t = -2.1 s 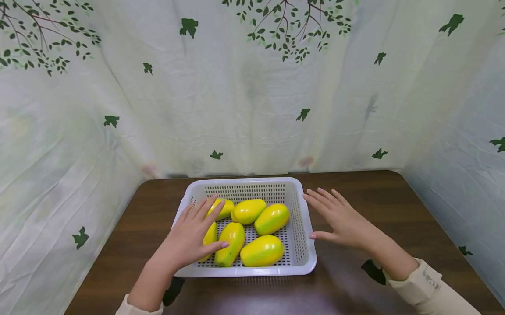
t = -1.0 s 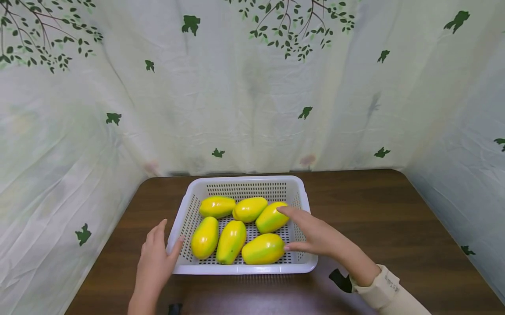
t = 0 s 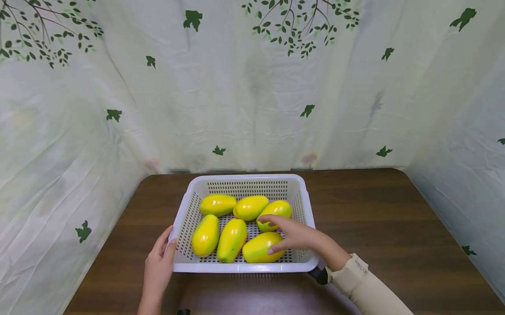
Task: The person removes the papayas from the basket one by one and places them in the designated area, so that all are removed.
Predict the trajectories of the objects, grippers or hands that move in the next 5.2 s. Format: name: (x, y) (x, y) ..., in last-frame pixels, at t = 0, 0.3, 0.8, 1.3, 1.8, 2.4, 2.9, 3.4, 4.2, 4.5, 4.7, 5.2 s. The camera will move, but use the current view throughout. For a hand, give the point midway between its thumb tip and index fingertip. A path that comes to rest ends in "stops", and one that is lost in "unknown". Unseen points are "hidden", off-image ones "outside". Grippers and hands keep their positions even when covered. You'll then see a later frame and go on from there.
yellow-green papaya: (264, 248) (264, 248) (262, 247) (261, 238) (276, 220) (306, 195) (323, 194) (326, 204) (322, 207) stops
right hand: (255, 234) (255, 240) (258, 244) (258, 236) (275, 220) (307, 196) (323, 195) (323, 203) (321, 205) (321, 203) (324, 201) (327, 188)

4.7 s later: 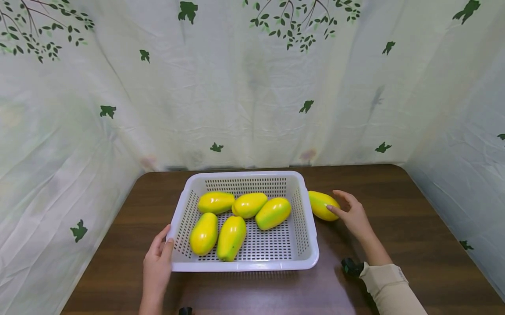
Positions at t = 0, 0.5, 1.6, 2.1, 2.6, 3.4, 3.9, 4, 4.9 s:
yellow papaya with green stripe: (273, 214) (273, 214) (273, 214) (273, 214) (273, 214) (267, 219) (263, 228) (262, 229) (260, 212)
right hand: (323, 198) (327, 186) (282, 173) (269, 178) (262, 189) (258, 205) (257, 218) (257, 220) (257, 206)

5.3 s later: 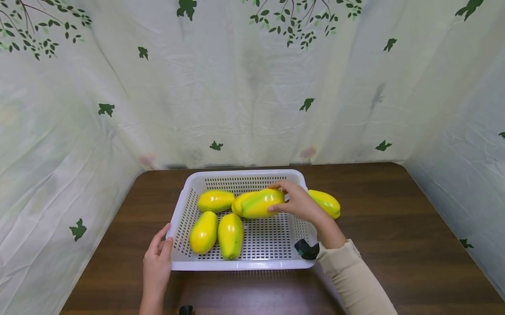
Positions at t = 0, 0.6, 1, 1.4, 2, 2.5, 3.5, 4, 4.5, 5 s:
yellow papaya with green stripe: (262, 203) (279, 195) (298, 189) (318, 189) (341, 193) (352, 198) (353, 204) stops
right hand: (260, 199) (279, 192) (299, 187) (319, 188) (341, 193) (354, 198) (353, 202) (354, 201) (357, 197) (357, 187)

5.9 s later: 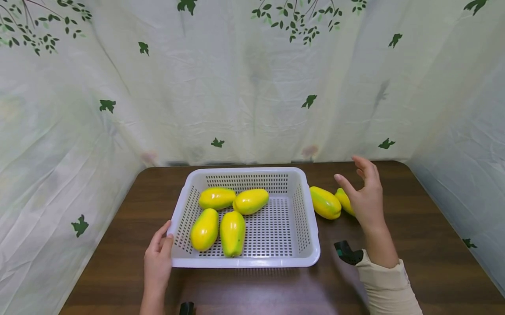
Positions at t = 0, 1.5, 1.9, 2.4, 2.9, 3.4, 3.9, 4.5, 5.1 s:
yellow papaya: (251, 201) (251, 201) (251, 201) (251, 201) (250, 202) (253, 206) (252, 200) (251, 192) (259, 185)
right hand: (337, 167) (255, 165) (245, 174) (241, 188) (243, 198) (245, 201) (243, 195) (243, 189) (253, 181)

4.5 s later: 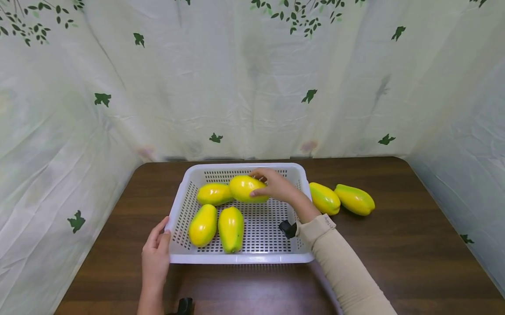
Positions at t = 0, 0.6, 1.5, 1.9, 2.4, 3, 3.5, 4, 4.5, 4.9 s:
yellow papaya: (249, 189) (258, 181) (284, 182) (296, 185) (310, 191) (327, 200) (332, 215) (326, 220) stops
right hand: (241, 185) (252, 178) (279, 177) (290, 181) (306, 188) (324, 198) (327, 212) (318, 218) (319, 219) (321, 213)

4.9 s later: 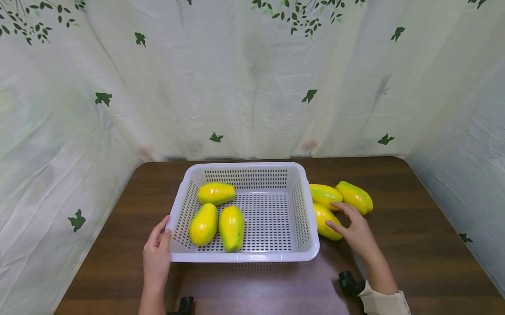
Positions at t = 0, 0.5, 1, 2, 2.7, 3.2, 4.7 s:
right hand: (321, 212) (323, 202) (316, 190) (270, 174) (236, 187) (227, 203) (229, 220)

